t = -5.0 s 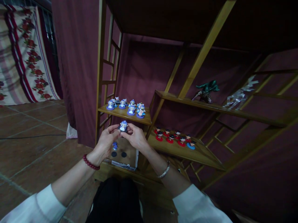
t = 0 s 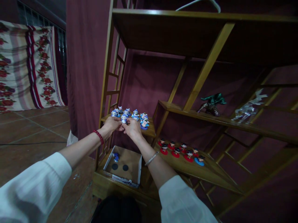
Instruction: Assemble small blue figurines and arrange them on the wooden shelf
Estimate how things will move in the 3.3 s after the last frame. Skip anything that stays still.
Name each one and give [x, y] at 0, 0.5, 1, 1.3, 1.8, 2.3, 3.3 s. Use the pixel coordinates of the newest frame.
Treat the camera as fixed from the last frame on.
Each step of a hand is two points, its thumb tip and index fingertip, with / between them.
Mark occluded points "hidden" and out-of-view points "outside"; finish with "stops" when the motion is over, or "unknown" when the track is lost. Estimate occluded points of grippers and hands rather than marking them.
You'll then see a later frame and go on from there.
left hand: [123, 123]/[123, 121] [122, 121]/[123, 120] [121, 121]/[121, 119] [120, 123]/[120, 118] [117, 127]/[117, 120] unknown
right hand: [123, 123]/[124, 123] [123, 122]/[124, 122] [122, 122]/[121, 121] [122, 122]/[121, 125] [121, 125]/[123, 121] [123, 136]/[121, 126] [125, 169]/[123, 166]

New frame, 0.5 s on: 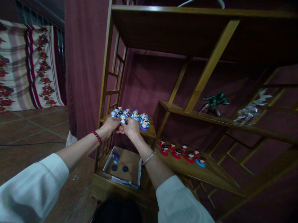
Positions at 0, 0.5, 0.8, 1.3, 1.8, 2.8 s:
left hand: [122, 122]/[122, 120] [121, 122]/[120, 119] [119, 124]/[120, 119] [116, 128]/[117, 120] unknown
right hand: [123, 123]/[124, 123] [122, 122]/[121, 122] [122, 122]/[121, 125] [121, 126]/[123, 121] [123, 138]/[121, 127] [125, 171]/[123, 168]

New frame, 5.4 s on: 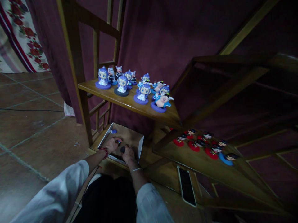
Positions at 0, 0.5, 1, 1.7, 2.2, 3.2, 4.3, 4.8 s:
small blue and white figurine: [119, 142] [119, 144] [120, 144] [124, 145] [124, 146] [125, 147] [131, 150] [131, 151]
left hand: [119, 144]/[122, 143] [120, 145]/[121, 143] [120, 146]/[122, 142] [122, 147]/[124, 143] [123, 149]/[124, 145] [124, 151]/[126, 149] unknown
right hand: [123, 154]/[124, 149] [123, 156]/[124, 150] [127, 149]/[126, 144] [127, 145]/[127, 142] [128, 145]/[128, 141] [127, 146]/[129, 140] [129, 150]/[130, 147] [130, 151]/[131, 148]

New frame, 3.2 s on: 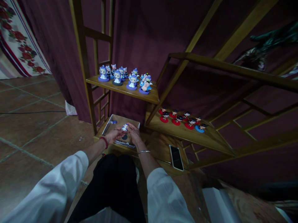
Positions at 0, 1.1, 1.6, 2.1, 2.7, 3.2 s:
small blue and white figurine: [125, 128] [129, 133] [130, 135] [130, 134] [130, 135] hidden
right hand: [126, 127]/[127, 124] [128, 132]/[129, 131] stops

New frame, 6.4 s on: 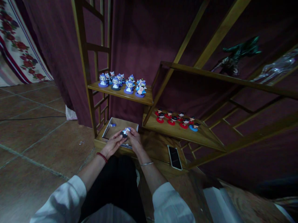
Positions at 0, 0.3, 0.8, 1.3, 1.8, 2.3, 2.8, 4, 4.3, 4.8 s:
left hand: [123, 136]/[123, 131] [122, 136]/[123, 131] [122, 137]/[124, 131] [122, 136]/[123, 134] [122, 136]/[124, 134] [123, 136]/[124, 135] [123, 137]/[126, 135] [126, 139]/[127, 137] [125, 138]/[127, 137] [124, 139]/[125, 136]
right hand: [126, 131]/[127, 128] [126, 132]/[127, 128] [127, 133]/[128, 127] [127, 134]/[126, 128] [127, 134]/[126, 130] [128, 135]/[125, 132] [128, 136]/[125, 134] [129, 137]/[127, 137] [129, 137]/[127, 135] [128, 135]/[125, 129]

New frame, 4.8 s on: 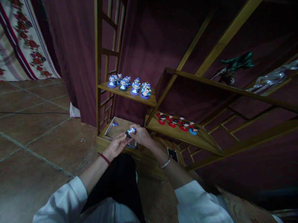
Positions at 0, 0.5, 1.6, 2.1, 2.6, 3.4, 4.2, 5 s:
small blue and white figurine: [132, 131] [131, 133] [128, 138] [128, 138] [127, 138] [127, 139] stops
round black figurine base: [128, 135] [128, 136] [124, 141] [125, 141] [124, 141] [124, 143] stops
left hand: [128, 136]/[129, 133] [126, 137]/[127, 134] [122, 140]/[123, 138] [123, 141]/[124, 139] [123, 141]/[123, 137] [122, 142]/[123, 139] stops
right hand: [131, 133]/[129, 128] [131, 135]/[128, 129] [128, 140]/[125, 135] [127, 141]/[125, 135] [126, 140]/[125, 136] [126, 140]/[125, 137] [127, 141]/[126, 137] [127, 143]/[126, 138]

